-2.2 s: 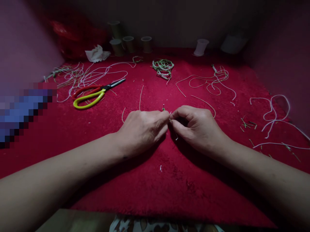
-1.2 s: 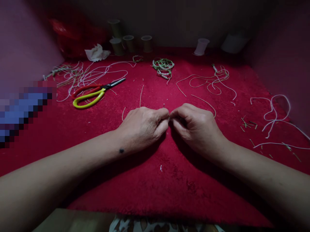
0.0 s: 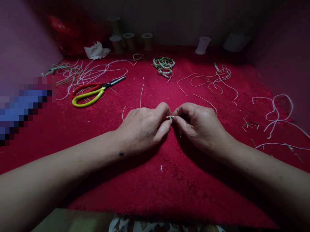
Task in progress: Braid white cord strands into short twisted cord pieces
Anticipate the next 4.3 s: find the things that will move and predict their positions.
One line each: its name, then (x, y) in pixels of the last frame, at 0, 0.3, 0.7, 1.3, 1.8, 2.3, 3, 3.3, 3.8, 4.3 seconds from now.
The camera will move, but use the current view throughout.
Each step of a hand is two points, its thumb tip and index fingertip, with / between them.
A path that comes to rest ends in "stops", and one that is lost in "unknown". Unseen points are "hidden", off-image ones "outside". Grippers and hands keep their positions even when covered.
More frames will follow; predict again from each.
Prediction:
white and green braided cord: (171, 118) (172, 119) (172, 120) (171, 121) (171, 121) (170, 121) (165, 122) stops
left hand: (168, 122)/(167, 118) (169, 119)/(168, 120) (168, 119)/(168, 123) (168, 121)/(167, 128) (169, 122)/(168, 128) (166, 123)/(165, 129) (157, 121)/(156, 129) (156, 122)/(154, 129) (162, 127)/(165, 124) (162, 128)/(160, 137)
right hand: (177, 117)/(174, 121) (177, 118)/(174, 122) (175, 120)/(173, 123) (173, 121)/(173, 125) (174, 120)/(172, 123) (176, 122)/(172, 123) (183, 135)/(179, 141) (182, 137)/(179, 143) (179, 135)/(175, 140) (179, 138)/(175, 141)

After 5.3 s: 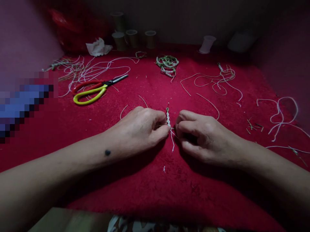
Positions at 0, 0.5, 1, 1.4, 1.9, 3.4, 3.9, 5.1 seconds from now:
left hand: (166, 127)/(159, 136) (164, 129)/(161, 134) (165, 129)/(160, 134) (165, 129)/(162, 136) (165, 128)/(161, 134) (167, 131)/(165, 136) (169, 143)/(166, 143) (160, 121)/(164, 124)
right hand: (185, 139)/(184, 143) (182, 141)/(180, 146) (183, 139)/(183, 146) (180, 137)/(182, 143) (183, 141)/(181, 148) (181, 138)/(177, 143) (180, 141)/(179, 146) (172, 129)/(169, 133)

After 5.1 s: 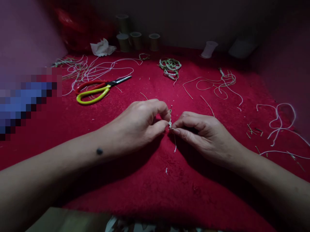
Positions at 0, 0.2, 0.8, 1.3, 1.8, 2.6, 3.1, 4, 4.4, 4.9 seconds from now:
left hand: (163, 123)/(167, 126) (167, 130)/(169, 130) (171, 130)/(168, 134) (172, 130)/(167, 135) (167, 131)/(165, 138) (167, 124)/(168, 125) (166, 128)/(161, 136) (170, 129)/(161, 140) (170, 129)/(164, 138) (169, 127)/(165, 137)
right hand: (175, 131)/(171, 135) (178, 131)/(175, 134) (181, 137)/(178, 142) (178, 134)/(177, 139) (172, 127)/(172, 122) (173, 129)/(171, 132) (173, 128)/(170, 131) (177, 130)/(173, 128) (177, 128)/(174, 127) (177, 127)/(174, 132)

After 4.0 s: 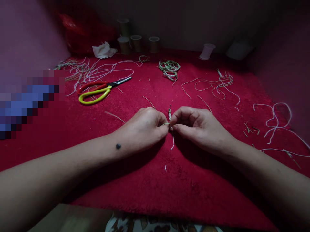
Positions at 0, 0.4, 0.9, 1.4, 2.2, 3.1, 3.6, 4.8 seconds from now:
left hand: (169, 128)/(160, 138) (169, 127)/(163, 137) (168, 126)/(164, 136) (169, 125)/(166, 137) (171, 131)/(171, 142) (170, 131)/(169, 137) (170, 130)/(170, 136) (168, 127)/(159, 136)
right hand: (175, 129)/(171, 127) (175, 127)/(173, 126) (176, 126)/(173, 131) (175, 126)/(173, 131) (177, 128)/(177, 132) (176, 128)/(175, 132) (176, 127)/(175, 133) (184, 131)/(181, 135)

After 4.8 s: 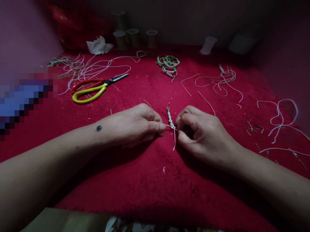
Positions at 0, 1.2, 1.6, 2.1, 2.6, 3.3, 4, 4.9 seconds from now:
left hand: (167, 127)/(157, 136) (167, 126)/(165, 131) (166, 125)/(163, 131) (165, 128)/(161, 135) (166, 129)/(162, 135) (164, 128)/(160, 134) (162, 130)/(158, 140) (162, 132)/(158, 138)
right hand: (184, 131)/(180, 135) (179, 127)/(180, 130) (175, 127)/(178, 134) (180, 133)/(177, 138) (181, 132)/(178, 138) (178, 135)/(180, 142) (186, 129)/(175, 130) (181, 131)/(180, 136)

